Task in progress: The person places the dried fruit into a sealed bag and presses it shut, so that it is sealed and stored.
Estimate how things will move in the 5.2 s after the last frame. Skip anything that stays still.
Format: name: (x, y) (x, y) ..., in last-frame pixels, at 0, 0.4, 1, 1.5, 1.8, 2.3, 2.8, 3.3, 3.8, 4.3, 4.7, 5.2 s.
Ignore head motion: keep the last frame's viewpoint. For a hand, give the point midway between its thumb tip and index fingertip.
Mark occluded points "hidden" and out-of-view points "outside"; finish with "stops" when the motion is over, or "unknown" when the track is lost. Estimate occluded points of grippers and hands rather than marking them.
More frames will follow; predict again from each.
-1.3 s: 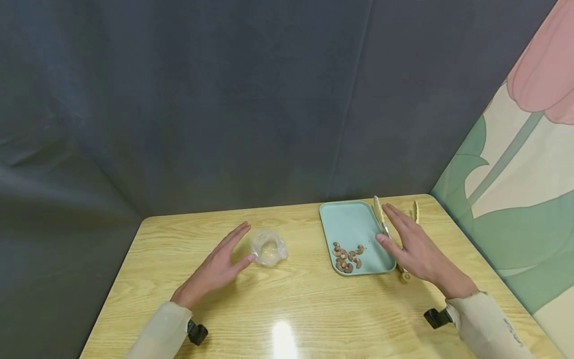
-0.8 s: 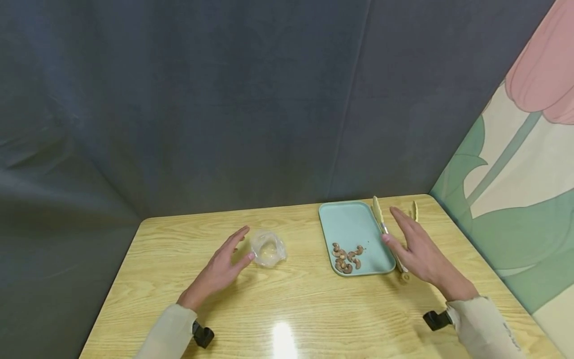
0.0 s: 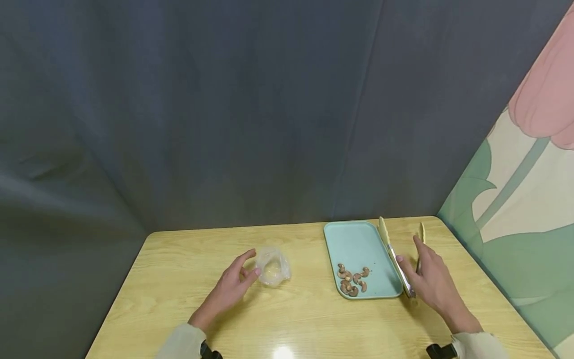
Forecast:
metal tongs with yellow tips: (406, 258) (406, 258) (406, 258) (408, 257) (408, 257) (408, 257) (408, 256) (408, 256) (411, 257) (416, 256) (420, 256) (423, 250)
left hand: (264, 260) (265, 260) (265, 259) (264, 259) (264, 258) (265, 257) (268, 256) (270, 257) (270, 255) (280, 262) (285, 261) (284, 260)
right hand: (414, 245) (418, 251) (418, 254) (417, 256) (416, 257) (419, 258) (417, 256) (418, 256) (422, 264) (428, 261) (431, 258) (435, 256)

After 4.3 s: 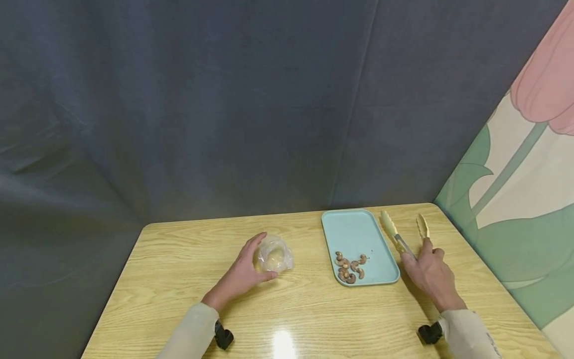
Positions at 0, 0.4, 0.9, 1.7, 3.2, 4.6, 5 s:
metal tongs with yellow tips: (413, 245) (417, 245) (420, 239) (413, 249) (398, 273) (393, 273) (393, 274)
right hand: (424, 249) (428, 246) (432, 244) (425, 257) (413, 284) (407, 287) (410, 291)

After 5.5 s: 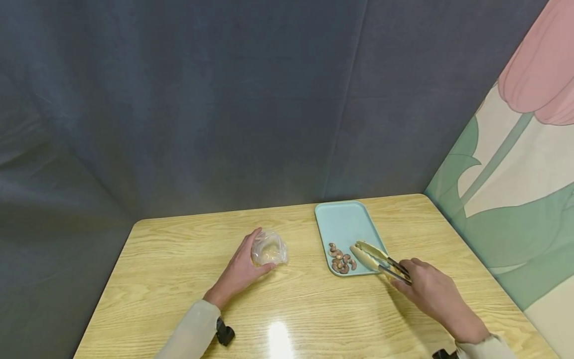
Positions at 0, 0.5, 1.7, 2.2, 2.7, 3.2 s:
metal tongs with yellow tips: (385, 264) (387, 264) (389, 257) (381, 247) (358, 239) (335, 236)
brown cashew nut: hidden (356, 246) (359, 240) (351, 230) (327, 224) (303, 223)
right hand: (402, 277) (403, 277) (407, 272) (399, 260) (377, 254) (354, 249)

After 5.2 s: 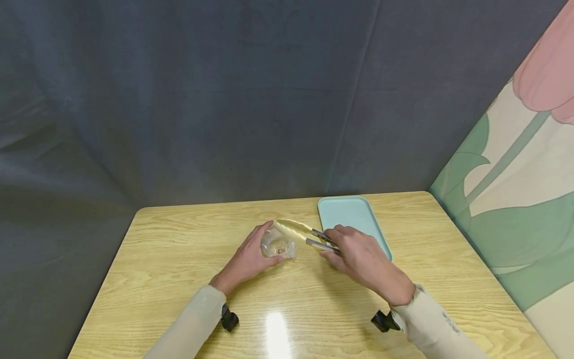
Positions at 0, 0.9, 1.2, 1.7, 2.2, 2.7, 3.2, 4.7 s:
metal tongs with yellow tips: (309, 236) (340, 236) (348, 239) (358, 243) (361, 247) (360, 250) (358, 250) (359, 246)
right hand: (329, 247) (360, 251) (367, 253) (377, 259) stops

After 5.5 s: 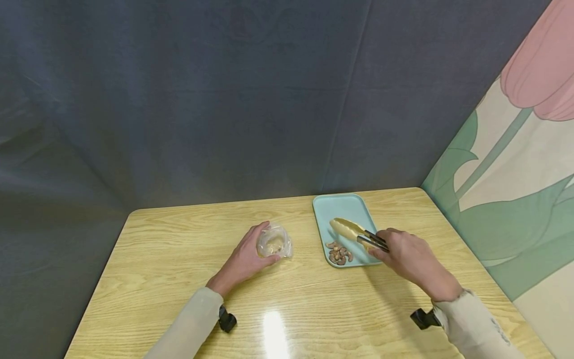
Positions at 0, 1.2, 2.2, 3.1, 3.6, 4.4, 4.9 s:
metal tongs with yellow tips: (361, 236) (346, 230) (313, 231) (302, 238) (302, 238) (319, 231) (342, 230)
brown cashew nut: (334, 224) (315, 218) (280, 221) (270, 229) (276, 249) stops
right hand: (383, 254) (370, 248) (336, 246) (325, 251) (324, 252) (341, 246) (363, 247)

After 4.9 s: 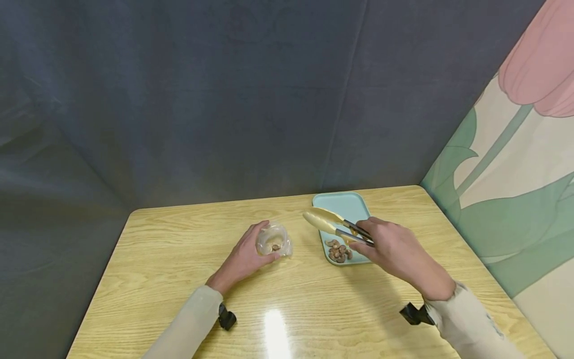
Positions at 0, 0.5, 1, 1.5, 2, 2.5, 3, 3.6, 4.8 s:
metal tongs with yellow tips: (341, 227) (356, 233) (374, 247) (378, 255) (379, 261) (377, 262) (377, 264) (381, 259) (371, 239)
brown cashew nut: (350, 254) (350, 254) (350, 254) (350, 254) (349, 253) (347, 252) (346, 251) (349, 247) (340, 230)
right hand: (362, 244) (378, 250) (394, 266) (397, 274) (399, 280) (398, 283) (398, 283) (401, 278) (389, 254)

